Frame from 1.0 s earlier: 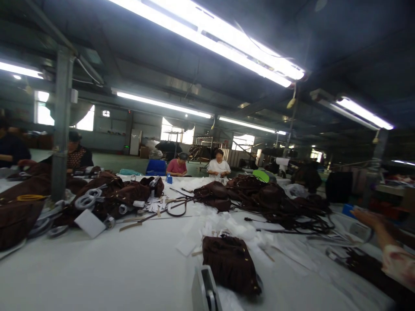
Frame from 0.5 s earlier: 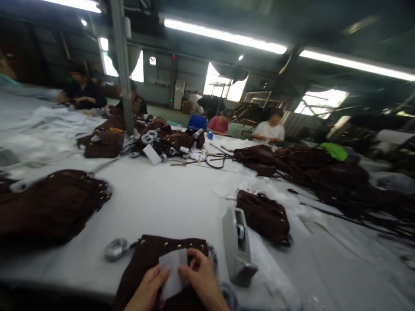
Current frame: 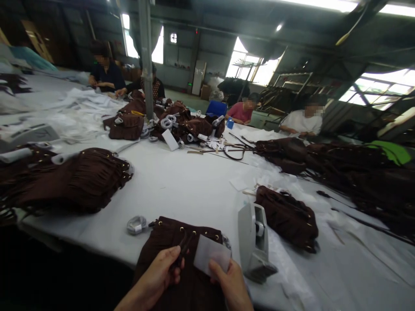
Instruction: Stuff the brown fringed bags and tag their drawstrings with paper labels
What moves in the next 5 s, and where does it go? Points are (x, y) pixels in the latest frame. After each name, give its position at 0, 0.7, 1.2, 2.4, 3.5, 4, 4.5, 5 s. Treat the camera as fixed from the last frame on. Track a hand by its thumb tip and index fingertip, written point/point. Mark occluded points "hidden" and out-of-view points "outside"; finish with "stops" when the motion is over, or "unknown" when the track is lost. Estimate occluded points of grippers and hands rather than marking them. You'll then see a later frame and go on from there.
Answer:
white paper label: (211, 257) (186, 253) (184, 256) (186, 256) (180, 254) (180, 258) stops
left hand: (181, 244)/(186, 253) (186, 255)/(190, 267) (172, 242)/(174, 252) (186, 248)/(188, 247) (182, 251)/(180, 251) (182, 248)/(181, 250) (182, 251)/(181, 254) (179, 251)/(182, 252)
right hand: (209, 260)/(209, 258) (191, 251)/(186, 265) (185, 249)/(180, 252) (194, 256)/(192, 251) (184, 267)/(178, 257) (193, 248)/(194, 247) (187, 250)/(186, 261) (182, 246)/(185, 259)

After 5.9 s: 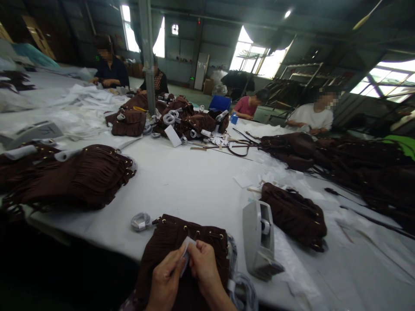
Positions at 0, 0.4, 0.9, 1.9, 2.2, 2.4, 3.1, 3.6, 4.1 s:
white paper label: (186, 253) (187, 253) (185, 257) (184, 262) (183, 263) (184, 263) (184, 260) (185, 259) (185, 256)
left hand: (184, 260)/(187, 247) (184, 265)/(191, 246) (185, 247)/(189, 256) (188, 255)/(187, 258) (188, 256)/(186, 258) (188, 257)/(186, 257) (188, 254)/(188, 257) (190, 253)/(191, 255) (189, 254)/(192, 253)
right hand: (187, 241)/(190, 252) (192, 237)/(191, 256) (187, 239)/(189, 253) (278, 255)/(272, 258) (282, 263)/(278, 269) (286, 281)/(282, 286) (273, 285)/(269, 292) (199, 256)/(197, 266) (190, 247)/(195, 263)

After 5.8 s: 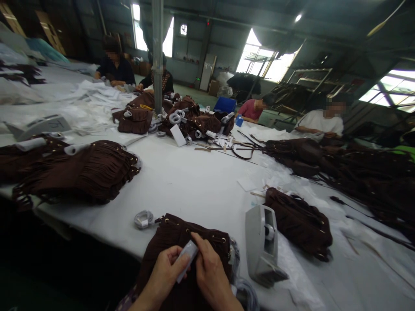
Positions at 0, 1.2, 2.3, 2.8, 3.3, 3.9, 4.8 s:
left hand: (191, 252)/(188, 260) (185, 256)/(183, 258) (182, 265)/(180, 260) unknown
right hand: (202, 255)/(193, 236) (188, 246)/(187, 251) (281, 264)/(275, 263) (289, 292)/(282, 293) (279, 292)/(270, 296) (190, 269)/(185, 280) (184, 257)/(187, 273)

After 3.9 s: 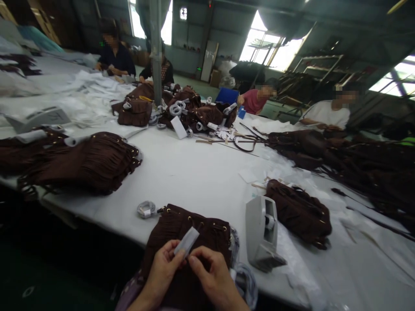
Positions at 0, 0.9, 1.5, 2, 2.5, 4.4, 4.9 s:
brown fringed bag: (185, 255) (185, 255) (185, 255) (185, 255) (185, 255) (185, 255) (194, 252)
white paper label: (186, 244) (187, 244) (187, 244) (188, 246) (190, 246) (190, 246) (195, 283)
large coiled strap in white wrap: (244, 284) (244, 284) (244, 284) (244, 284) (244, 284) hidden (251, 223)
left hand: (187, 248)/(184, 245) (182, 238)/(180, 249) (186, 243)/(184, 249) (185, 243)/(185, 251) (188, 245)/(186, 253) (190, 231)/(187, 225) (208, 261)/(212, 260)
right hand: (192, 254)/(187, 264) (186, 244)/(189, 259) (191, 251)/(193, 253) (189, 249)/(192, 255) (191, 248)/(190, 262) unknown

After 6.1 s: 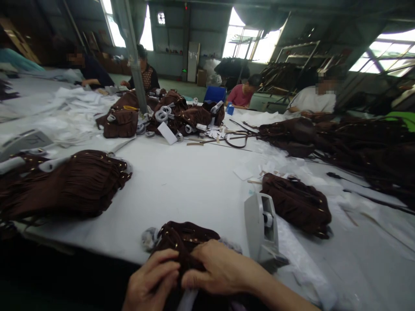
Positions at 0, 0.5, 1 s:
brown fringed bag: (185, 263) (178, 269) (179, 272)
small coiled strap in white wrap: (150, 239) (151, 240) (166, 227)
left hand: (171, 267)/(175, 262) (150, 241)/(147, 243) (164, 228)/(161, 217)
right hand: (184, 276)/(189, 266) outside/(176, 280) outside/(175, 285)

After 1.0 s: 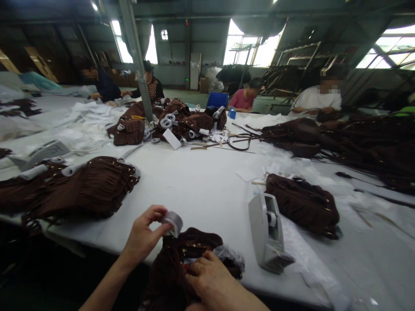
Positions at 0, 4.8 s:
right hand: outside/(181, 280) (331, 240)/(329, 236)

